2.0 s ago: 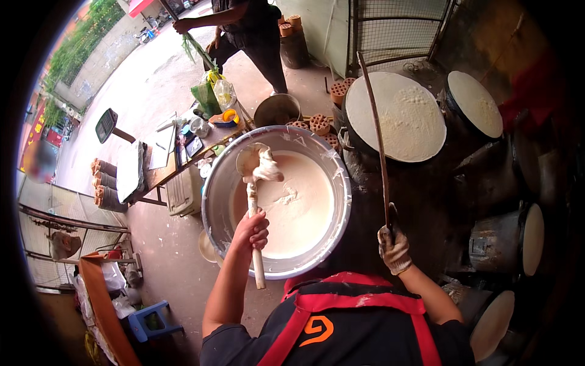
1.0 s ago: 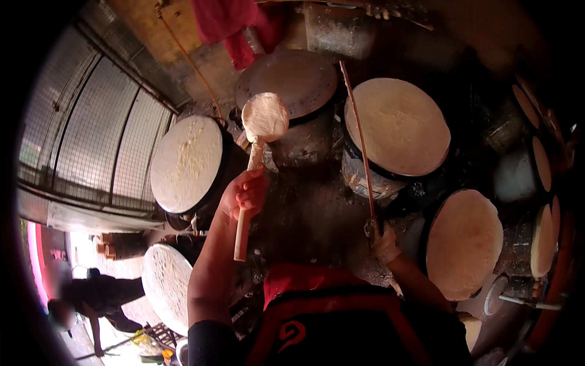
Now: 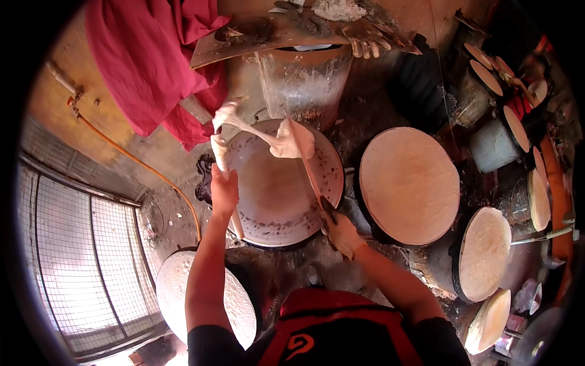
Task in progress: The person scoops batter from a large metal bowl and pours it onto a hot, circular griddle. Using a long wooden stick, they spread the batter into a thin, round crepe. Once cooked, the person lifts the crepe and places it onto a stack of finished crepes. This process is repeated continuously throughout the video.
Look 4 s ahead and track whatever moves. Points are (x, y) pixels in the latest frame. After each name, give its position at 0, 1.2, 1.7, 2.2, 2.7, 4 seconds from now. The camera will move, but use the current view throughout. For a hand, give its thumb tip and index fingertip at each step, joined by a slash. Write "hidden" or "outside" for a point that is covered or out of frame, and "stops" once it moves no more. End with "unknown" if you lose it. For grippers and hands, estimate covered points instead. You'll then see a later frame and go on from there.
wooden-handled ladle: (221, 157) (226, 176) (197, 238) (199, 283) (209, 292) (203, 345)
long flat wooden spreading stick: (309, 174) (279, 161) (272, 170) (276, 187) (293, 188) (292, 228)
left hand: (233, 171)/(228, 170) (239, 189)/(236, 187) (217, 238)/(213, 241) (218, 276)/(214, 280) (224, 283)/(221, 289) (216, 340)/(211, 340)
right hand: (323, 215)/(324, 203) (318, 190)/(308, 176) (322, 187)/(313, 183) (333, 187)/(317, 183) (352, 166)/(337, 168) (340, 267)/(335, 255)

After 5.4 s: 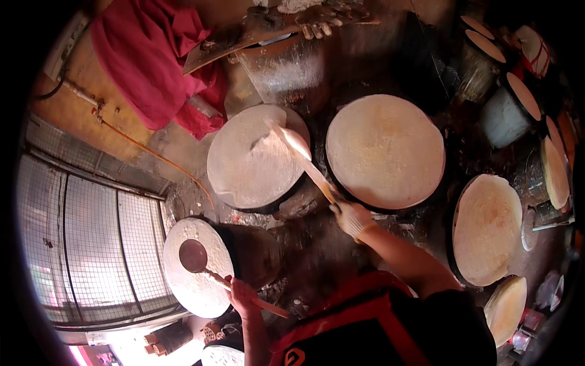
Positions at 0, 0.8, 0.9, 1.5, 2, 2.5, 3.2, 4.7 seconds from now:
wooden-handled ladle: (219, 279) (238, 237) (241, 231) (227, 194) (230, 203) (219, 283) outside outside
long flat wooden spreading stick: (306, 165) (304, 144) (288, 159) (296, 158) (230, 174) (289, 160) (260, 344) outside
left hand: (234, 280)/(230, 275) (250, 241)/(249, 237) (250, 234)/(250, 232) (231, 193)/(230, 202) (230, 208)/(232, 204) (224, 290)/(225, 293) outside outside
right hand: (334, 208)/(335, 188) (317, 183)/(315, 185) (304, 194)/(303, 190) (325, 196)/(324, 190) (290, 207)/(279, 186) (312, 194)/(314, 198) (303, 358)/(289, 346) outside

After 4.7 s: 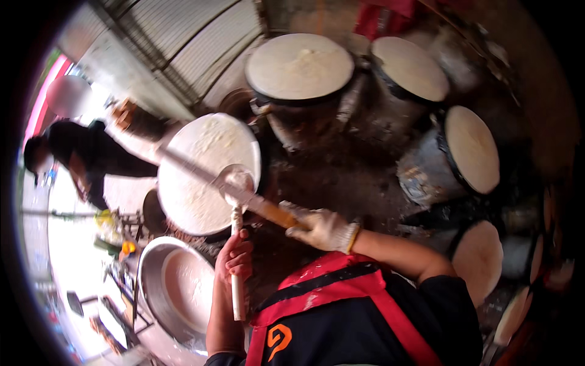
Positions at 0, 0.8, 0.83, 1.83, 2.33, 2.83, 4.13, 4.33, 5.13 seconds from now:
wooden-handled ladle: (237, 224) (390, 151) (394, 148) (396, 143) (388, 174) (409, 242) (388, 254) (374, 253) (410, 288)
long flat wooden spreading stick: (233, 190) (388, 161) (391, 159) (394, 153) (381, 182) (399, 247) (378, 263) (362, 260) (400, 296)
thin round crepe: (472, 149) (472, 149) (470, 150) (499, 140) (493, 252) outside outside outside hidden
thin round crepe: (477, 261) (477, 261) (477, 261) (477, 261) (477, 261) (477, 261) (478, 264) (507, 267) (400, 356)
left hand: (236, 232)/(237, 236) (384, 156)/(380, 160) (387, 154)/(383, 158) (390, 148)/(385, 153) (380, 177)/(378, 180) (399, 243)/(398, 246) (377, 261)/(378, 264) (362, 259)/(360, 263) (400, 289)/(408, 294)
right hand: (292, 231)/(285, 202) (492, 183)/(499, 182) (491, 181)/(498, 180) (508, 168)/(520, 166) (506, 301)/(507, 292) outside/(473, 365) (459, 289)/(461, 290) (497, 302)/(495, 307) outside

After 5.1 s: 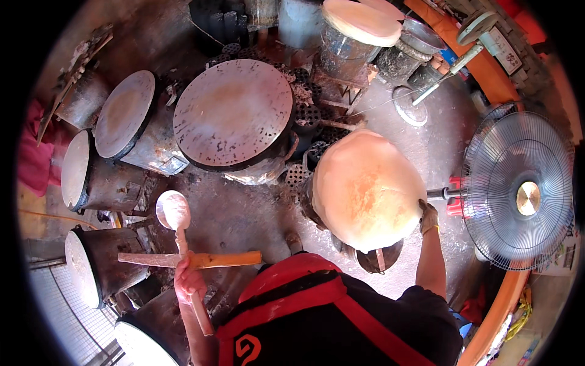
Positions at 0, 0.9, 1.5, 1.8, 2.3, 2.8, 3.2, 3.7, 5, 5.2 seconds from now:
wooden-handled ladle: (183, 249) (147, 328) (152, 308) (163, 328) outside outside outside outside outside (203, 355)
long flat wooden spreading stick: (190, 261) (173, 336) (162, 315) (174, 333) outside outside outside outside (153, 326) (140, 248)
thin round crepe: (369, 189) (355, 175) stops
left hand: (183, 259)/(187, 253) (162, 341)/(156, 333) (160, 321)/(155, 308) (175, 339)/(166, 331) outside outside outside outside outside (211, 357)/(212, 362)
right hand: (421, 201)/(419, 201) (243, 199)/(248, 190) (242, 192)/(251, 184) (251, 188)/(254, 183) outside outside outside/(259, 363) outside (209, 331)/(195, 321) (200, 274)/(190, 260)

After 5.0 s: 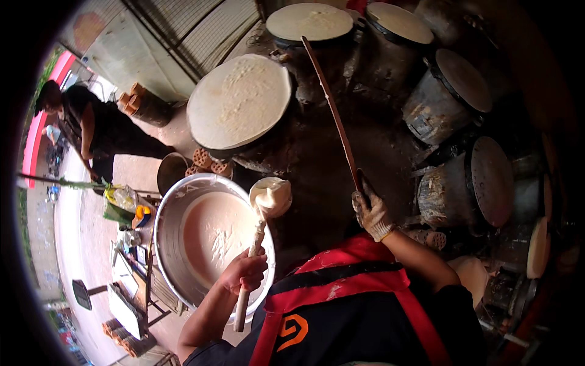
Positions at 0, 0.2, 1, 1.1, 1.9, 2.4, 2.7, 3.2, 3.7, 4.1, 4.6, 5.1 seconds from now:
wooden-handled ladle: (257, 240) (315, 187) (479, 85) (475, 85) (467, 55) (453, 50) (437, 26) (416, 29) (399, 28) (394, 30) (391, 34) (394, 35)
long flat wooden spreading stick: (337, 121) (414, 118) (490, 119) (486, 115) (475, 82) (472, 79) (483, 91) (478, 87) (479, 80) (475, 76) (471, 77) (473, 113)
left hand: (262, 257)/(257, 256) (315, 198)/(310, 200) (478, 89)/(477, 88) (474, 89)/(472, 89) (467, 61)/(466, 60) (454, 56)/(453, 54) (441, 38)/(439, 35) (420, 38)/(418, 35) (405, 36)/(400, 35) (400, 37)/(394, 36) stops
right hand: (357, 196)/(360, 178) (413, 184)/(415, 171) (472, 142)/(472, 142) (469, 133)/(468, 133) (466, 91)/(470, 94) (464, 89)/(466, 94) (474, 99)/(475, 103) (483, 105)/(480, 106) (487, 103)/(482, 101) (488, 102)/(482, 99) (487, 102)/(481, 99) (497, 146)/(492, 141)

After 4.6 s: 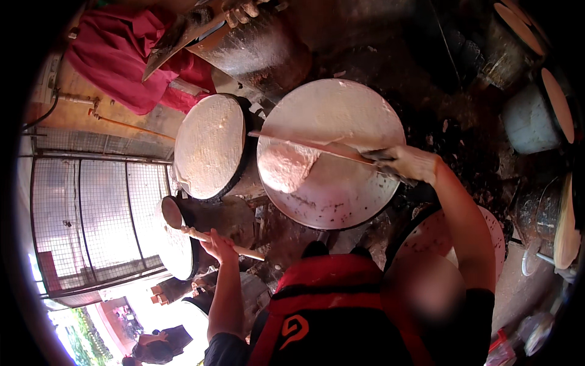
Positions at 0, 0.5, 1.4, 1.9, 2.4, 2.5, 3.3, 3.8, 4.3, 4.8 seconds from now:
wooden-handled ladle: (199, 235) (204, 220) (182, 229) (192, 236) (209, 241) (212, 243) (253, 220) (274, 201) (230, 235) (232, 257)
long flat wooden spreading stick: (322, 148) (366, 219) (289, 221) (312, 239) (356, 230) (371, 204) (384, 176) (335, 199) (337, 191) (301, 223)
left hand: (212, 229)/(209, 234) (216, 215)/(213, 218) (194, 226)/(191, 228) (204, 234)/(202, 234) (224, 242)/(220, 239) (227, 245)/(223, 243) (257, 226)/(262, 228) (278, 201)/(271, 213) (221, 244)/(221, 247) (221, 258)/(241, 273)
right hand: (381, 170)/(370, 163) (429, 262)/(419, 246) (317, 280)/(306, 257) (340, 287)/(342, 269) (367, 282)/(373, 266) (373, 260)/(384, 240) (377, 232)/(385, 215) (335, 253)/(342, 237) (338, 244)/(349, 224) (321, 273)/(330, 260)

